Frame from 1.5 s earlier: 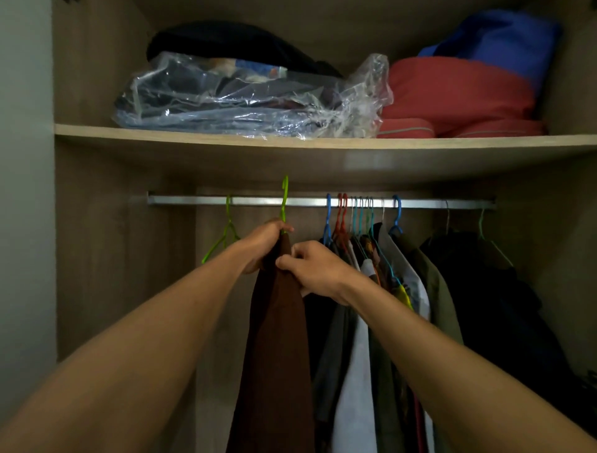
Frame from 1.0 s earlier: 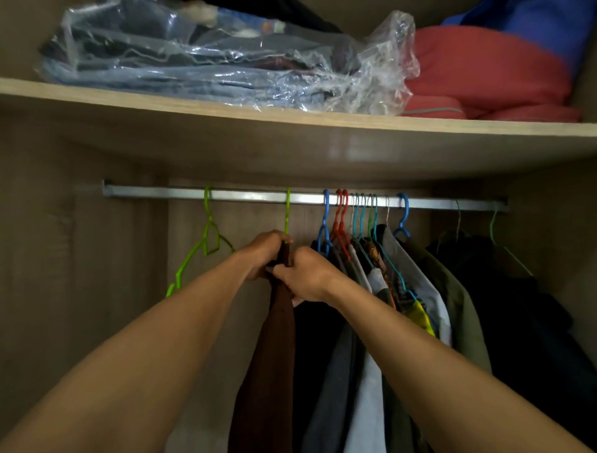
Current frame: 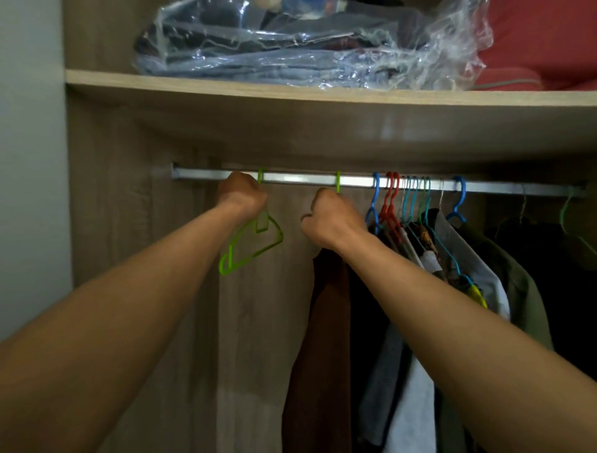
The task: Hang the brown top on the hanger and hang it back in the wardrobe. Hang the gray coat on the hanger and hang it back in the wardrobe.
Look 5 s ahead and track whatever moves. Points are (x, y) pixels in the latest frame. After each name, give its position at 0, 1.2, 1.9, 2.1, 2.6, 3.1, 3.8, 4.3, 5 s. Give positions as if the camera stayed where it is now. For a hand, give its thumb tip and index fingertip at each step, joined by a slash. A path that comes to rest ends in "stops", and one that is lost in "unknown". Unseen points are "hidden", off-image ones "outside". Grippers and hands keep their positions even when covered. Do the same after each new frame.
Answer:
green plastic hanger: (338, 190) (337, 211) (337, 211) (337, 211) (337, 211) (337, 211) hidden hidden hidden
green plastic hanger: (254, 234) (266, 226) (299, 243) (341, 270) (567, 419) hidden hidden hidden hidden
left hand: (257, 187)/(257, 199) (271, 189)/(275, 190) (266, 232)/(273, 220) (283, 252)/(283, 247) (359, 304)/(352, 295) unknown
right hand: (307, 219)/(315, 211) (272, 230)/(267, 235) (341, 241)/(337, 255) (410, 270)/(406, 289) outside/(590, 348) unknown

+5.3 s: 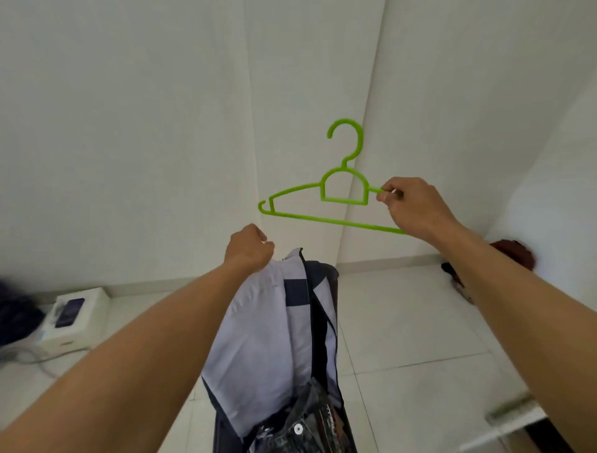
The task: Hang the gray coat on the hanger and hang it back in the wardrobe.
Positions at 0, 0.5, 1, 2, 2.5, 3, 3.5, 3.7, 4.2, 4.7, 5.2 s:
green plastic hanger: (343, 199) (341, 197) (357, 175) (364, 202) (360, 206) (382, 91) (340, 71) (315, 70) outside outside outside
gray coat with navy stripe: (271, 341) (285, 332) (273, 326) (266, 325) (269, 331) (235, 313) (214, 324) (199, 327) (162, 341) (147, 329) (155, 295)
left hand: (269, 242)/(263, 238) (298, 251)/(291, 254) (259, 229)/(262, 228) (223, 221)/(223, 217) (240, 199)/(242, 214) (215, 12)/(217, 52) outside outside outside outside outside
right hand: (381, 192)/(377, 201) (371, 189)/(368, 196) (396, 166)/(392, 174) (411, 184)/(404, 192) (409, 187)/(402, 196) (485, 39)/(462, 56) (459, 4)/(421, 28) outside/(380, 29) outside (303, 215)/(322, 173) (419, 91)/(466, 114)

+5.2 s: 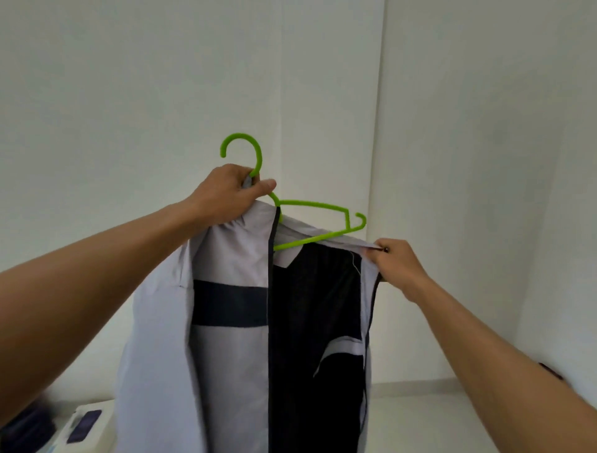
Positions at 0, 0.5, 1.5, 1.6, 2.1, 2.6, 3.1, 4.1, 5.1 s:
green plastic hanger: (278, 213) (288, 219) (284, 216) (285, 217) (286, 227) (299, 213) (308, 208) (297, 226) (310, 230)
gray coat with navy stripe: (252, 332) (265, 330) (261, 325) (261, 325) (262, 328) (296, 318) (300, 310) (299, 320) (295, 319)
left hand: (274, 179)/(244, 197) (288, 194)/(262, 204) (288, 190)/(260, 200) (284, 191)/(255, 203) (285, 198)/(254, 201) (241, 216)/(241, 183) (201, 217)/(220, 227) (277, 202)/(268, 215) (288, 216)/(270, 224)
right hand: (362, 250)/(377, 261) (334, 231)/(353, 241) (312, 223)/(312, 235) (312, 218)/(316, 234) (334, 230)/(350, 240) (358, 213)/(370, 227) (370, 213)/(377, 224) (349, 220)/(362, 230) (340, 229)/(354, 233)

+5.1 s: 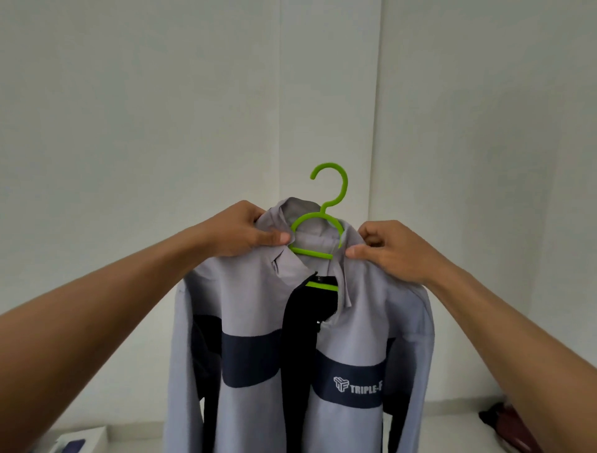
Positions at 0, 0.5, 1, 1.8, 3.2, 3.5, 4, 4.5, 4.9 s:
green plastic hanger: (313, 250) (295, 228) (307, 227) (324, 235) (322, 237) (316, 238) (317, 221) (425, 226) outside
gray coat with navy stripe: (298, 350) (301, 335) (299, 337) (337, 354) (318, 357) (310, 363) (308, 358) (403, 397) outside
left hand: (290, 236)/(270, 245) (276, 219)/(261, 226) (293, 212)/(282, 213) (287, 241)/(259, 247) (308, 268)/(287, 239) (300, 234)/(274, 234) (273, 233)/(276, 225) (327, 230)/(331, 233) (535, 240)/(534, 251)
right hand: (346, 250)/(361, 254) (347, 237)/(370, 234) (349, 235)/(379, 241) (392, 228)/(421, 247) (328, 218)/(366, 232) (343, 252)/(362, 224) (413, 224)/(444, 247) (573, 247)/outside unknown

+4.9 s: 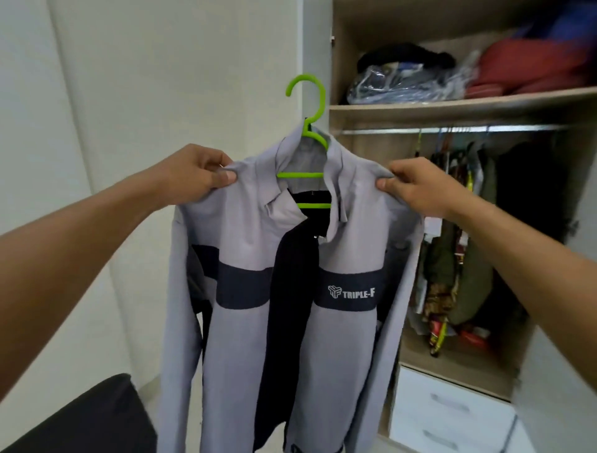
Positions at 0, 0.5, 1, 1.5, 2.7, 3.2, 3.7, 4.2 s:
green plastic hanger: (302, 174) (430, 177) (450, 184) (424, 173) (400, 136) (404, 131) (402, 134) (401, 140)
gray coat with navy stripe: (294, 299) (410, 293) (431, 287) (412, 260) (397, 222) (389, 210) (389, 208) (389, 215)
left hand: (232, 177)/(233, 184) (368, 177)/(371, 182) (403, 185)/(398, 190) (391, 170)/(391, 174) (403, 149)/(401, 153) (401, 143)/(401, 147) (397, 146)/(398, 148) (400, 151)/(403, 144)
right hand: (378, 182)/(397, 195) (511, 182)/(513, 192) (521, 185)/(518, 192) (474, 180)/(486, 190) (403, 154)/(408, 164) (400, 150)/(400, 159) (395, 150)/(395, 156) (392, 165)/(396, 167)

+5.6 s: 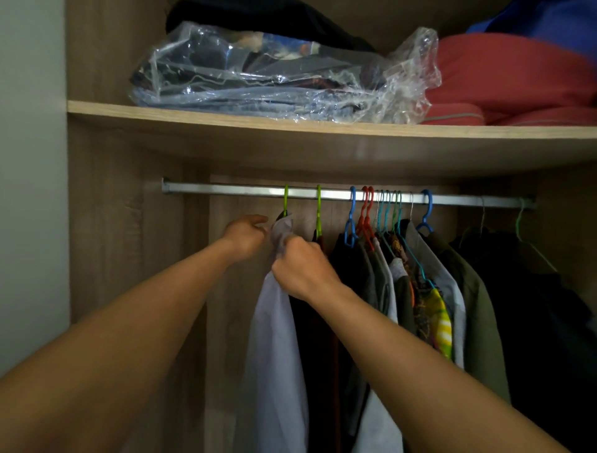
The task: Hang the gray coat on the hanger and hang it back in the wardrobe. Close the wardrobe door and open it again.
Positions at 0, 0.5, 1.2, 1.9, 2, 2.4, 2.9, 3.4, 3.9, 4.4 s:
gray coat with navy stripe: (273, 350) (260, 439) (260, 439) (260, 439) (260, 439) (260, 439) hidden hidden hidden hidden
white wardrobe door with sticker: (34, 215) (34, 215) (34, 215) outside outside (161, 373) (208, 297) (213, 311) (245, 422) (245, 422)
left hand: (263, 228)/(265, 218) (205, 292)/(208, 255) unknown
right hand: (283, 259)/(286, 248) (310, 285)/(308, 258) unknown

